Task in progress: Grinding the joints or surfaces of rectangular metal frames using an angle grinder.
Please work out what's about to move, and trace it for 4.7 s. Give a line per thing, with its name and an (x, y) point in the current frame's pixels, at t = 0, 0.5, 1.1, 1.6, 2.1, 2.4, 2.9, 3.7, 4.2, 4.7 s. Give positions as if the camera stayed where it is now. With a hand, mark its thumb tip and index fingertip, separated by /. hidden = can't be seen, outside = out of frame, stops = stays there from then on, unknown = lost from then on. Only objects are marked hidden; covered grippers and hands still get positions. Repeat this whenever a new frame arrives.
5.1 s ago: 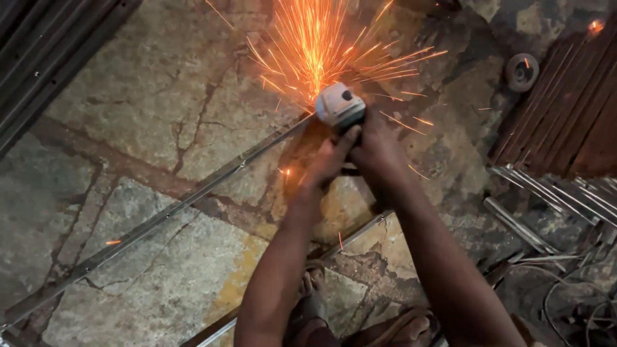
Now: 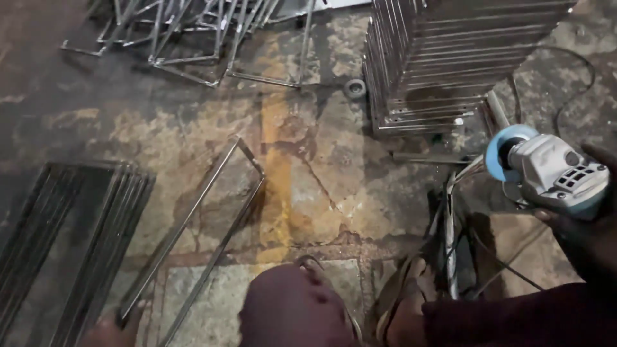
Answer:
angle grinder with blue disc: (559, 175) (490, 177) (417, 178) (434, 178) (407, 194) (384, 191) (381, 179) (290, 294) (284, 289) (277, 285)
rectangular metal frame: (178, 265) (174, 290) (206, 234) (226, 238) (225, 200) (259, 179) (286, 191) (263, 206) (273, 200) (274, 205)
left hand: (140, 305)/(123, 314) (129, 341)/outside (192, 242)/(180, 244) (219, 280)/(206, 280) (195, 223)/(179, 238) (244, 187)/(227, 198) (275, 198)/(266, 207) (258, 213)/(245, 214) (266, 210)/(257, 209) (261, 211)/(249, 212)

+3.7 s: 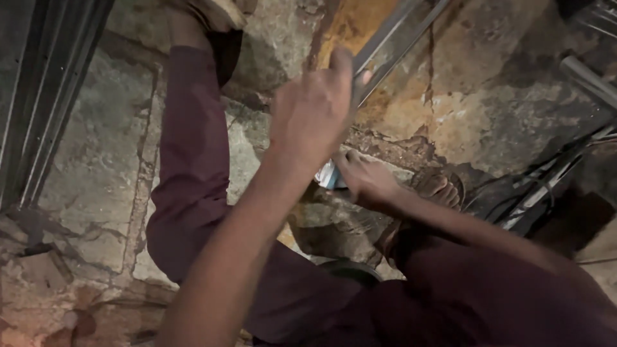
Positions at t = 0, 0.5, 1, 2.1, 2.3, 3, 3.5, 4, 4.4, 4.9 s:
angle grinder with blue disc: (331, 175) (326, 169) (322, 162) (347, 178) (350, 174) (342, 179) (344, 173) (340, 171) (343, 175) (345, 171)
rectangular metal frame: (378, 63) (394, 58) (389, 66) (408, 28) (407, 27) (404, 36) (404, 33) (407, 31) (416, 31) (427, 35)
left hand: (364, 72)/(339, 62) (375, 70)/(357, 59) (366, 68)/(341, 58) (373, 61)/(354, 52) (366, 64)/(354, 48) (369, 63)/(352, 53) (369, 64)/(351, 53) (369, 67)/(349, 51) (376, 70)/(353, 68) (378, 73)/(357, 68)
right hand: (335, 194)/(337, 147) (336, 182)/(340, 170) (328, 184)/(329, 136) (340, 180)/(346, 158) (354, 174)/(348, 156) (331, 180)/(328, 162) (351, 175)/(344, 149) (338, 173)/(339, 159) (341, 175)/(339, 155) (349, 167)/(348, 154)

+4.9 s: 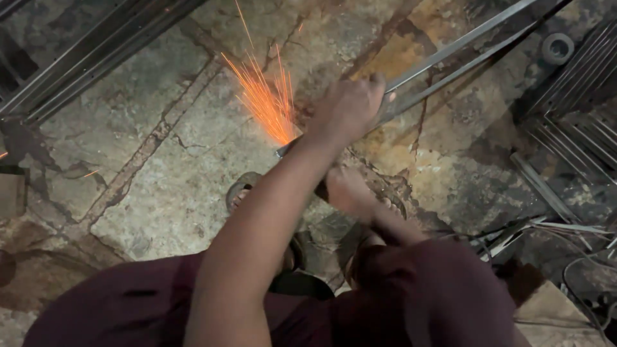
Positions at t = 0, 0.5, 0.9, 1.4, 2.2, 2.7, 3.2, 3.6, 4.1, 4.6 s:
angle grinder with blue disc: (323, 189) (326, 184) (327, 186) (388, 194) (405, 213) (410, 206) (406, 213) (412, 217) (417, 222) (416, 234)
rectangular metal frame: (429, 79) (430, 78) (432, 76) (455, 45) outside outside outside outside outside outside
left hand: (388, 93)/(373, 88) (387, 92)/(376, 79) (393, 96)/(376, 89) (438, 57)/(432, 30) outside outside outside outside outside outside
right hand: (328, 186)/(330, 175) (315, 182)/(320, 165) (321, 185)/(330, 164) (374, 205)/(387, 179) (400, 224)/(417, 209) (403, 220)/(422, 206) (400, 225)/(420, 213) (403, 232)/(422, 218) (408, 234)/(427, 223) (416, 230)/(427, 223)

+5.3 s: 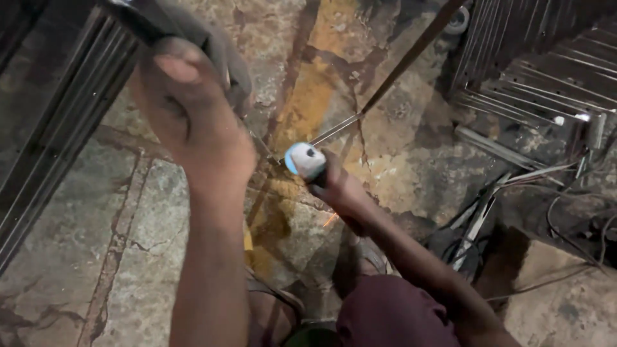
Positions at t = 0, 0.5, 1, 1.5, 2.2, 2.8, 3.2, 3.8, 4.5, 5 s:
angle grinder with blue disc: (310, 166) (294, 166) (297, 160) (291, 161) (294, 165) (297, 170) (299, 170) (304, 168) (294, 171) (304, 177)
rectangular metal frame: (304, 53) (294, 66) (296, 71) (297, 75) (296, 84) (307, 79) (311, 84) (303, 78) (289, 90) (303, 92)
left hand: (172, 77)/(219, 80) (179, 7)/(205, 66) unknown
right hand: (308, 187)/(324, 149) (297, 184)/(306, 141) (294, 176)/(301, 137) (294, 180)/(301, 139) (295, 182)/(302, 142) (303, 189)/(306, 147) (303, 188)/(308, 147) (309, 188)/(313, 144) (299, 191)/(299, 153) (311, 196)/(313, 154)

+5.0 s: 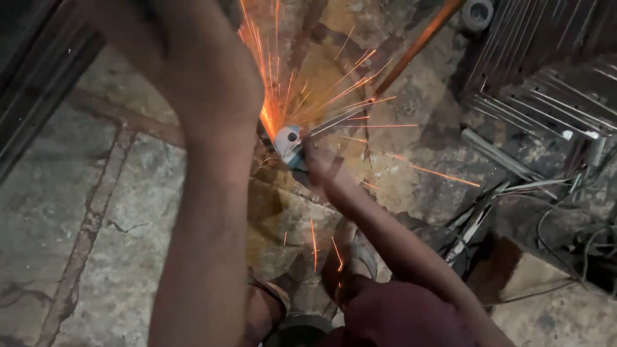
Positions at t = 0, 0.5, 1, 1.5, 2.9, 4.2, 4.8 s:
angle grinder with blue disc: (294, 151) (326, 167) (368, 153) (356, 166) (281, 184) (242, 177) (246, 191)
rectangular metal frame: (323, 48) (302, 24) outside (287, 52) (303, 56) (303, 80) (288, 75)
left hand: outside/(203, 31) outside/(228, 19) (207, 1)/(201, 24) (232, 88)/(212, 87) (253, 87)/(226, 70) (257, 45)/(266, 93) (265, 47)/(252, 63)
right hand: (299, 172)/(307, 127) (322, 181)/(334, 146) (362, 175)/(365, 157) (362, 187)/(369, 168) (284, 207)/(287, 156) (248, 200)/(250, 156) (245, 205)/(244, 163)

